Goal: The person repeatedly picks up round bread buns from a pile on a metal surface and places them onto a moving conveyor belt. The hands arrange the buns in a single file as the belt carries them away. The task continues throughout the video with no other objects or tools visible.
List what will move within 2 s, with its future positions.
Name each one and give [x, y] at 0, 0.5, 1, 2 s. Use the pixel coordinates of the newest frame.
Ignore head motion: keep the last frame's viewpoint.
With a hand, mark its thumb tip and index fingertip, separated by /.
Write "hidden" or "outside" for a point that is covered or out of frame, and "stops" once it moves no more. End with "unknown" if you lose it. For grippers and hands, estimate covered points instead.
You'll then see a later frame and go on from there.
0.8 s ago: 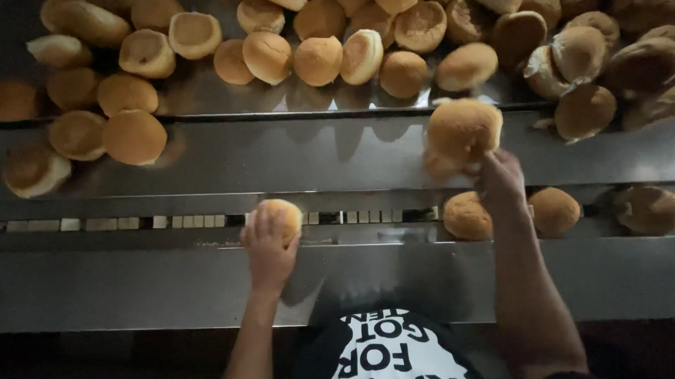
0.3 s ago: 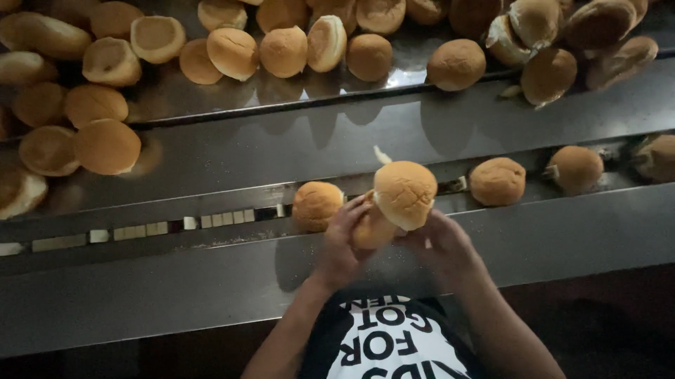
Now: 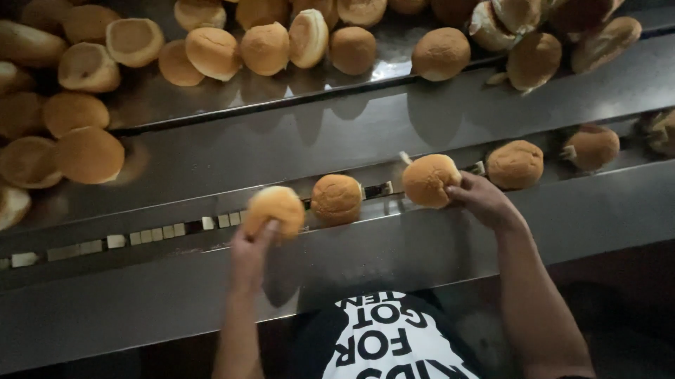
round golden bun with pale edge: [431, 180] [500, 153] stops
round golden bun: [275, 213] [302, 200] [397, 160] [397, 160]
smooth round brown bun: [441, 54] [441, 54] [441, 54] [260, 159]
brown bun with torn edge: [534, 61] [534, 61] [527, 61] [446, 161]
left hand: [275, 225]/[265, 216] [278, 214]/[272, 199] [372, 148]/[370, 124] [261, 190]/[258, 166]
right hand: [443, 192]/[440, 184] [499, 141]/[512, 126] [520, 69]/[563, 53] [479, 195]/[470, 161]

